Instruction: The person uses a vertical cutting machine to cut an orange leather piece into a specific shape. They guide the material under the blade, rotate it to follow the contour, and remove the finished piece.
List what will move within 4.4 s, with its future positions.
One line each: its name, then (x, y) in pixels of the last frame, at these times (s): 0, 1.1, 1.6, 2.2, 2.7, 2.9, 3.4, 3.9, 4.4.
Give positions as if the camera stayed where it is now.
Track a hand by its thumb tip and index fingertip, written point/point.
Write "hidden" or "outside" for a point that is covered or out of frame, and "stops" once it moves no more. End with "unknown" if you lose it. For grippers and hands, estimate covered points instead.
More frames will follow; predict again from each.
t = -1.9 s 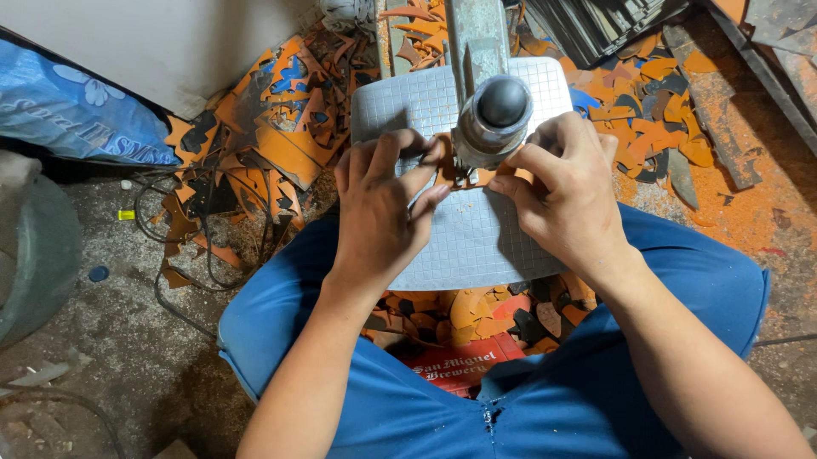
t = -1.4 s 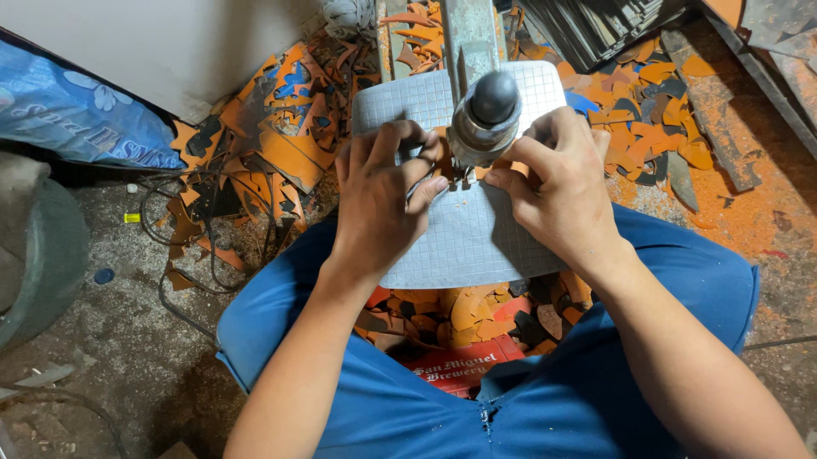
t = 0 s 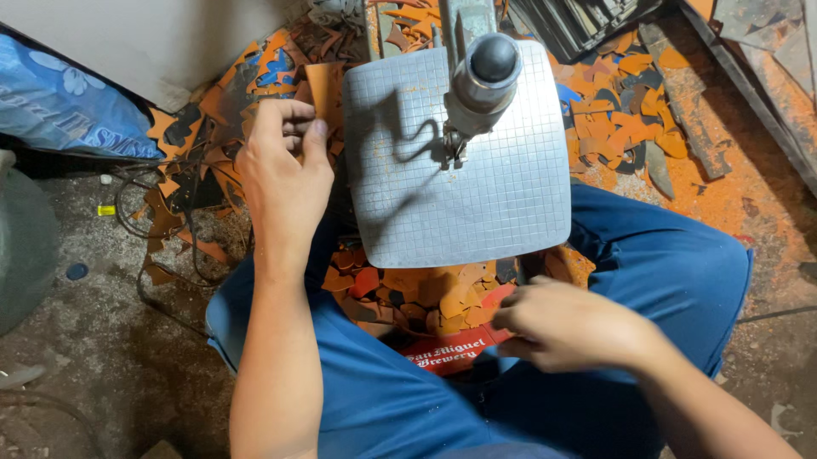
large orange leather sheet: hidden (388, 316) (514, 221) (642, 273) (505, 241) (490, 235) (500, 220) (498, 224) (490, 224)
left hand: (318, 124)/(305, 117) (424, 181)/(405, 156) (462, 255)/(452, 218) (483, 280)/(473, 234) (434, 245)/(419, 263) (432, 227)/(410, 236) (438, 282)/(425, 188) (431, 259)/(440, 197) (400, 248)/(397, 215)
right hand: (506, 354)/(504, 335) (429, 311)/(424, 310) (541, 249)/(535, 221) (684, 352)/(698, 334) (479, 311)/(487, 277) (534, 276)/(547, 190) (543, 272)/(550, 196) (528, 290)/(532, 212) (523, 290)/(525, 216)

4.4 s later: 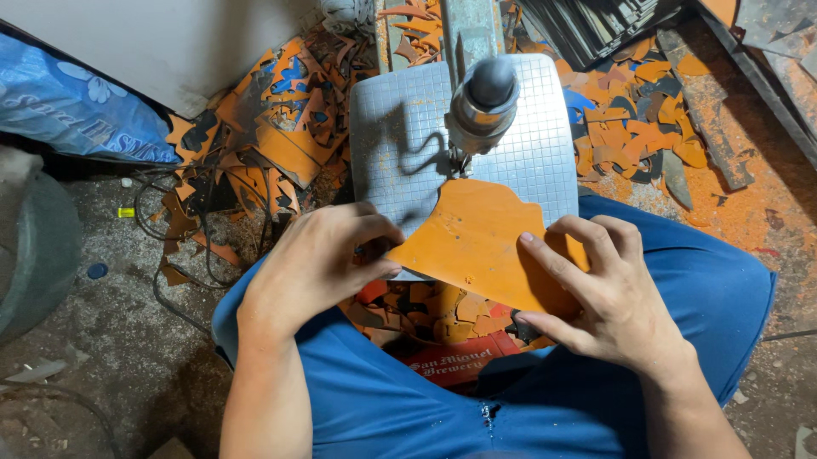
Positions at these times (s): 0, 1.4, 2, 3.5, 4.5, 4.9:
large orange leather sheet: (490, 247) (484, 240) (484, 238) (484, 233) (492, 218) (492, 214)
left hand: (397, 269)/(395, 235) (414, 264)/(419, 207) (413, 260)/(422, 203) (412, 254)/(421, 199) (431, 256)/(431, 199) (432, 255)/(431, 200)

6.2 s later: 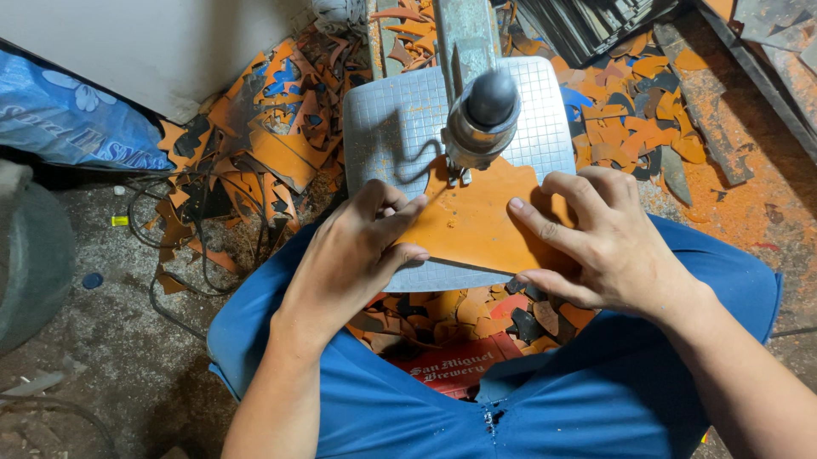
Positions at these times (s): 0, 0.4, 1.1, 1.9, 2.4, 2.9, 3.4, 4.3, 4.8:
large orange leather sheet: (486, 218) (486, 216) (487, 209) (487, 201) (488, 195) (488, 189) (488, 182) (487, 174) (494, 168)
left hand: (426, 258)/(423, 204) (427, 253)/(424, 199) (430, 249)/(425, 196) (430, 241)/(425, 185) (431, 236)/(424, 180) (435, 233)/(425, 175) (440, 231)/(426, 175) (444, 226)/(424, 172) (441, 222)/(424, 174)
right hand: (523, 274)/(514, 206) (521, 272)/(514, 203) (524, 261)/(513, 192) (523, 251)/(513, 184) (523, 245)/(513, 177) (526, 237)/(514, 168) (526, 231)/(512, 163) (527, 217)/(508, 152) (538, 207)/(512, 169)

